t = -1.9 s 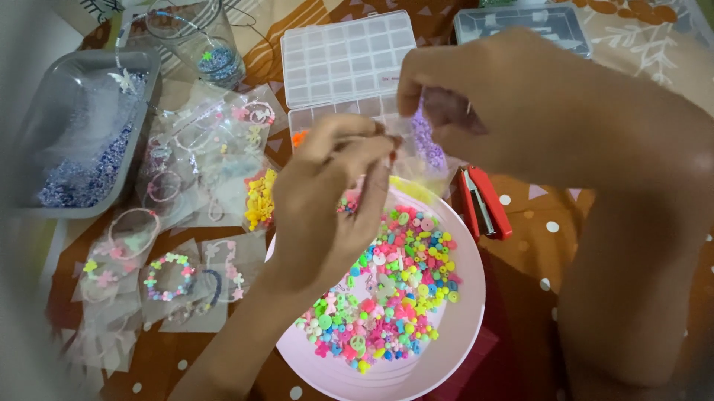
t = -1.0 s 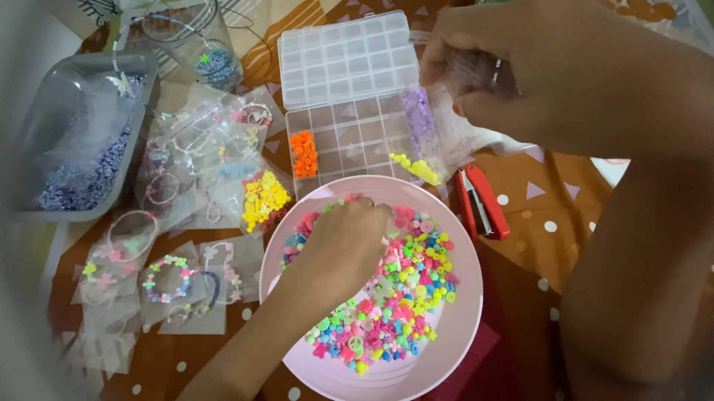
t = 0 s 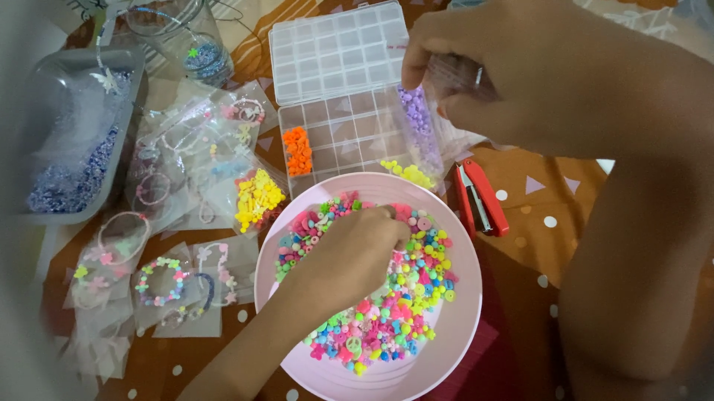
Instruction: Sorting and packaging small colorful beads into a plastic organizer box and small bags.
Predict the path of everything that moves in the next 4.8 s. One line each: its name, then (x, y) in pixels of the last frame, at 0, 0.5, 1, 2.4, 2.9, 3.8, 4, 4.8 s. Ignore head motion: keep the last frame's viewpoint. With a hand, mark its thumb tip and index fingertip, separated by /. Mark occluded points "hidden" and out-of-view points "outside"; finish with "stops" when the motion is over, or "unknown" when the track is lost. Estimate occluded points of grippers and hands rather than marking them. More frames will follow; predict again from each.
clear plastic bag of neon yellow beads: (422, 134) (413, 138) (410, 142) (406, 147) (403, 149) (400, 152) stops
left hand: (364, 252)/(397, 257) (384, 262)/(391, 278) (360, 253)/(383, 265) (384, 253)/(399, 250) (394, 249)/(408, 240) (414, 245)/(417, 244) (407, 237)/(422, 234) (375, 255)/(413, 235)
right hand: (464, 96)/(422, 96) (456, 106)/(409, 107) (462, 111)/(411, 116) (445, 111)/(404, 120) (440, 109)/(401, 123) (431, 114)/(402, 130) (427, 112)/(402, 129) (419, 116)/(397, 131)

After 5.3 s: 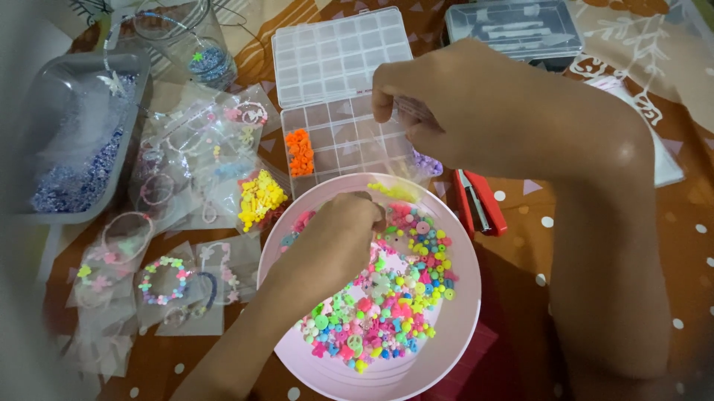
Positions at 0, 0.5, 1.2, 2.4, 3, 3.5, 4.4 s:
clear plastic bag of neon yellow beads: (397, 154) (394, 157) (401, 186) (409, 160) (408, 160) (406, 162) (399, 170)
left hand: (349, 245)/(380, 228) (387, 254)/(393, 243) (378, 172)/(386, 152) (385, 241)/(415, 232) (397, 253)/(414, 246) (384, 254)/(400, 266) (396, 261)/(398, 279)
right hand: (419, 114)/(399, 133) (421, 119)/(394, 132) (406, 144)/(390, 140) (449, 119)/(396, 128) (432, 116)/(401, 133) (427, 116)/(402, 140) (422, 133)/(398, 139)

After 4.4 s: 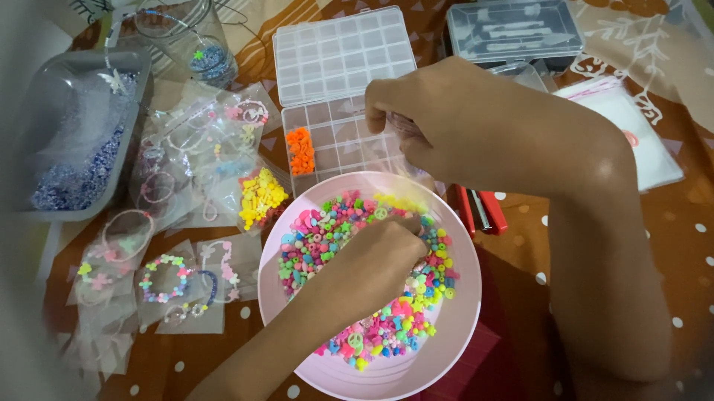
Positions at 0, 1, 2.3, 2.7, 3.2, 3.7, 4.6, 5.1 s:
clear plastic bag of neon yellow beads: (399, 169) (399, 173) (411, 212) (409, 199) (432, 156) (427, 167) (405, 200) (397, 179)
left hand: (396, 261)/(398, 279) (377, 184)/(388, 180) (361, 195)/(384, 180) (365, 197)/(381, 191) (383, 220)/(404, 219) (400, 257)/(414, 262) (368, 175)/(384, 149) (345, 181)/(373, 148)
right hand: (422, 133)/(398, 139) (419, 133)/(400, 139) (418, 166)/(416, 174) (431, 160)/(428, 162) (469, 109)/(435, 126) (445, 114)/(428, 141) (421, 156)/(428, 159) (433, 135)/(403, 130)

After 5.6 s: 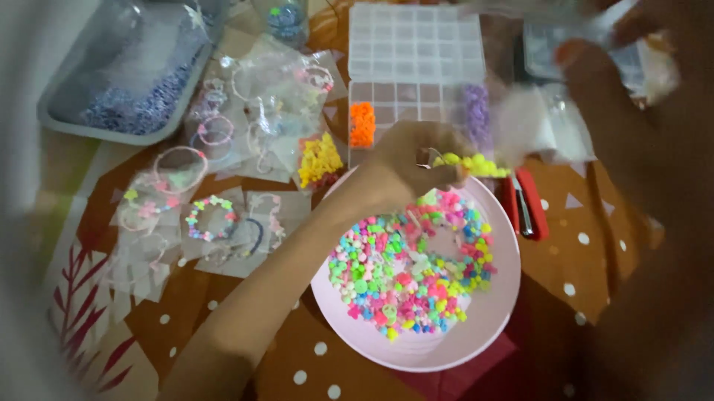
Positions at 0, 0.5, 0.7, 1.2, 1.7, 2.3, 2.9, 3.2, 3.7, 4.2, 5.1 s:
clear plastic bag of neon yellow beads: (491, 117) (456, 106) (456, 106) (455, 111) (454, 113) (453, 113) (454, 112) (455, 112) (455, 111) (478, 115) (465, 97)
left hand: (468, 167)/(467, 166) (452, 152)/(454, 144) (443, 145)/(451, 136) (449, 157)/(456, 137) (448, 158)/(455, 142) (444, 155)/(451, 140) (443, 156)/(451, 138) (444, 156)/(451, 138) (443, 155)/(450, 139) (441, 165)/(460, 154) (446, 163)/(451, 140)
right hand: (576, 45)/(616, 45) (441, 271)/(436, 290) (447, 258)/(437, 280) (422, 281)/(409, 289) (422, 284)/(420, 305) (415, 270)/(422, 281) (440, 269)/(415, 291) (429, 282)/(398, 276) (440, 268)/(401, 264) (531, 125)/(525, 111) (449, 228)/(417, 227)

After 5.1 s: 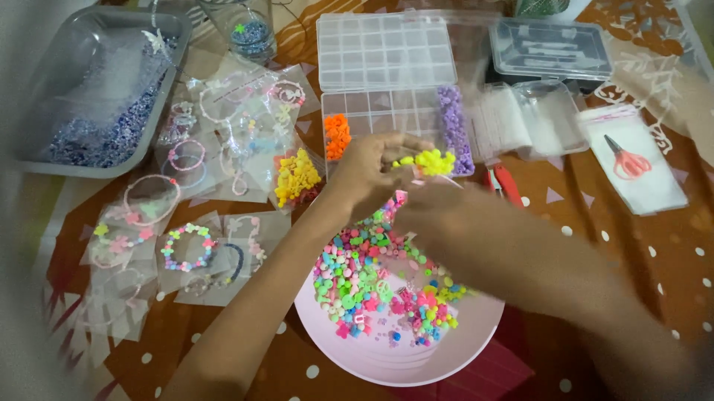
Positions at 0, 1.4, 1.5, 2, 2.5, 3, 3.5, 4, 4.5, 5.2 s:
clear plastic bag of neon yellow beads: (437, 106) (461, 126) (460, 130) (472, 137) (503, 121) (501, 123) (500, 126) (494, 134) (464, 193) (466, 198)
left hand: (425, 173)/(428, 149) (430, 194)/(450, 160) (434, 191)/(441, 163) (429, 194)/(428, 150) (413, 235)/(436, 248) (429, 239)/(428, 254) (430, 252)/(436, 268) (405, 255)/(441, 255) (431, 165)/(465, 150) (457, 170)/(450, 174)
right hand: (433, 240)/(401, 242) (534, 74)/(537, 61) (515, 85)/(516, 73) (520, 103)/(499, 99) (558, 90)/(531, 86) (553, 94)/(521, 95) (544, 99)/(510, 101) (533, 110)/(499, 111) (479, 163)/(461, 141) (480, 174)/(463, 161)

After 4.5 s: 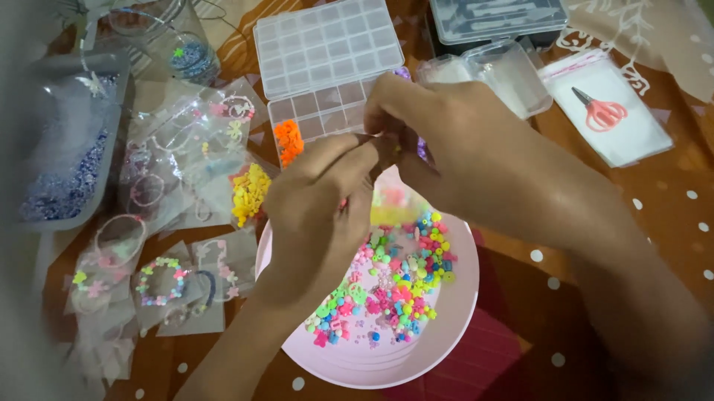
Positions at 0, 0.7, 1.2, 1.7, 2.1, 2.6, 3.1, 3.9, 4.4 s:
clear plastic bag of neon yellow beads: (396, 187) (399, 192) (424, 127) (423, 129) (416, 131) (372, 160) (307, 80) (319, 78) (320, 80)
left hand: (358, 164)/(374, 146) (384, 165)/(377, 170) (363, 175)/(376, 160) (281, 193)/(294, 208) (274, 202)/(288, 211) (371, 226)/(379, 151) (349, 148)/(345, 126) (344, 153)/(342, 113) (342, 151)/(335, 113)
right hand: (407, 152)/(380, 135) (410, 163)/(386, 155) (468, 93)/(433, 84) (446, 97)/(420, 86) (434, 99)/(404, 88) (406, 128)/(372, 120) (384, 238)/(342, 245) (351, 219)/(334, 217) (359, 224)/(344, 223)

